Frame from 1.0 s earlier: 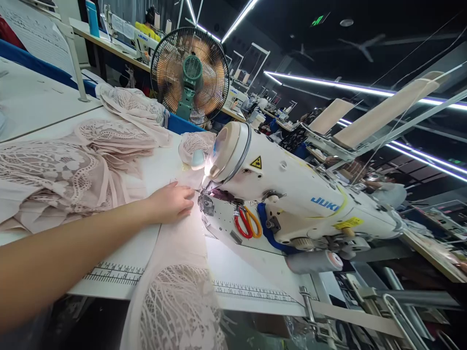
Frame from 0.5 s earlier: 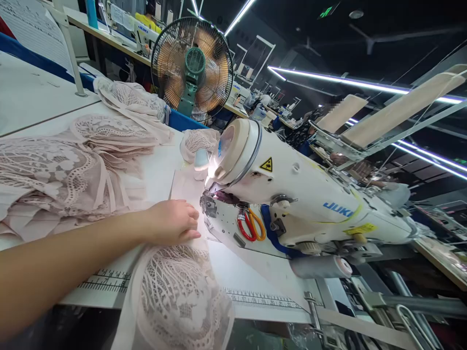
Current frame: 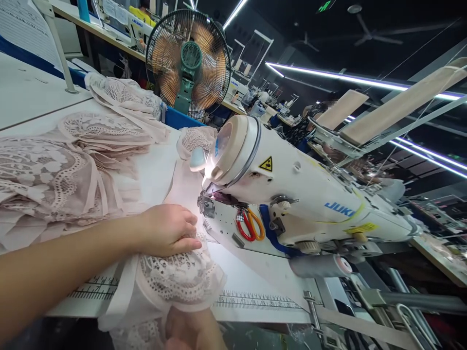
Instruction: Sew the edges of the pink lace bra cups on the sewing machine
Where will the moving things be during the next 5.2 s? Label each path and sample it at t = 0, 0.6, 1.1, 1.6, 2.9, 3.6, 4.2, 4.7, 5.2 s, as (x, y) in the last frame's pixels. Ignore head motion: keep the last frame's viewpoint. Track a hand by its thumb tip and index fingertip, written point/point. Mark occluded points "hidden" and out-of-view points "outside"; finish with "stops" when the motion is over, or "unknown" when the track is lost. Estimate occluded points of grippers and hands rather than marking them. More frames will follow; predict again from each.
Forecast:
pink lace bra piece: (169, 272) (164, 266) (164, 264) (157, 261) (144, 253) (152, 258) (151, 247) (153, 243) (156, 244)
left hand: (198, 244)/(183, 246) (191, 243)/(182, 234) unknown
right hand: outside/(135, 262) (172, 335)/(169, 269) (169, 328)/(173, 267) (163, 301)/(168, 254) (211, 241)/(203, 243) (202, 245)/(197, 236) (202, 244)/(198, 231) (204, 244)/(199, 232) (205, 248)/(202, 248)

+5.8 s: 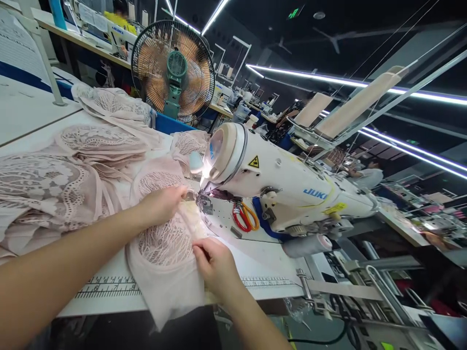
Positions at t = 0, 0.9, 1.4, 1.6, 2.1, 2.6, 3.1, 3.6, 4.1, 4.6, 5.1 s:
pink lace bra piece: (164, 228) (175, 237) (174, 235) (174, 235) (175, 235) (176, 236) (176, 233) (180, 233) (180, 225) (181, 212) (181, 208)
left hand: (172, 204)/(183, 201) (193, 220)/(186, 220) (196, 224)/(195, 215) (198, 222)/(195, 216) (200, 221)/(196, 218) (199, 220)/(197, 215) (199, 216)/(195, 211) (179, 265)/(190, 215) (166, 249)/(178, 206) (163, 226)/(173, 193) (165, 214)/(173, 185)
right hand: (198, 248)/(189, 248) (204, 237)/(195, 226) (202, 238)/(195, 239) (203, 237)/(198, 241) (203, 234)/(201, 240) (202, 231)/(197, 234) (203, 227)/(197, 224) (214, 247)/(200, 235) (211, 243)/(198, 229) (209, 236)/(199, 216) (209, 236)/(201, 213)

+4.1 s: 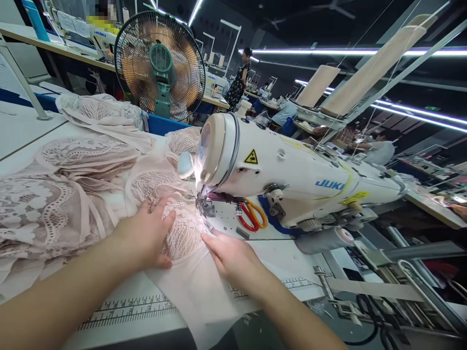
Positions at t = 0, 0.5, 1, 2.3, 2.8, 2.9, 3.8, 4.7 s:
pink lace bra piece: (179, 233) (178, 220) (179, 215) (178, 208) (173, 208) (174, 207) (180, 206) (187, 211)
left hand: (165, 262)/(175, 213) (160, 237)/(169, 199) (161, 223)/(168, 191) (163, 202)/(168, 191) (176, 245)/(182, 223) (176, 249)/(181, 223) (194, 244)/(190, 215) (173, 219)/(167, 220)
right hand: (214, 250)/(200, 236) (212, 243)/(199, 222) (212, 243)/(201, 218) (214, 251)/(198, 224) (204, 250)/(202, 243) (203, 252)/(202, 246) (208, 250)/(199, 246) (210, 231)/(204, 231)

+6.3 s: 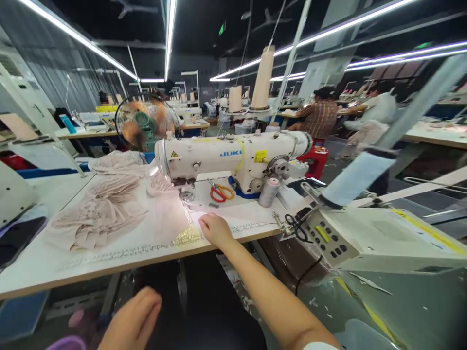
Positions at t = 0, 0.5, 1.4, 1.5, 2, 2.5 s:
pink lace bra piece: (168, 206) (168, 196) (168, 190) (168, 189) (164, 186) (164, 186)
left hand: (173, 298)/(173, 295) (184, 246)/(188, 228) (175, 228)/(184, 217) (174, 223)/(183, 215) (174, 210)/(182, 208) (174, 203)/(180, 201)
right hand: (203, 220)/(200, 225) (199, 226)/(192, 224) (195, 220)/(188, 218) (196, 219)/(187, 216) (195, 216)/(186, 206) (191, 216)/(186, 203)

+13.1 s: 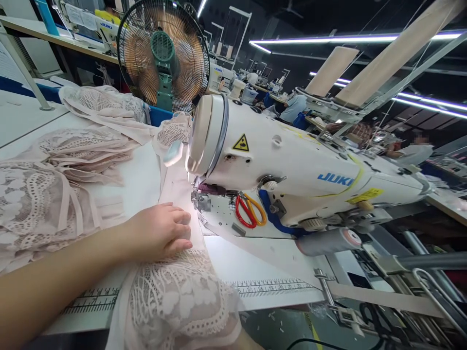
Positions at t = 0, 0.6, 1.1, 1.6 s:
pink lace bra piece: (175, 283) (172, 270) (166, 267) (157, 258)

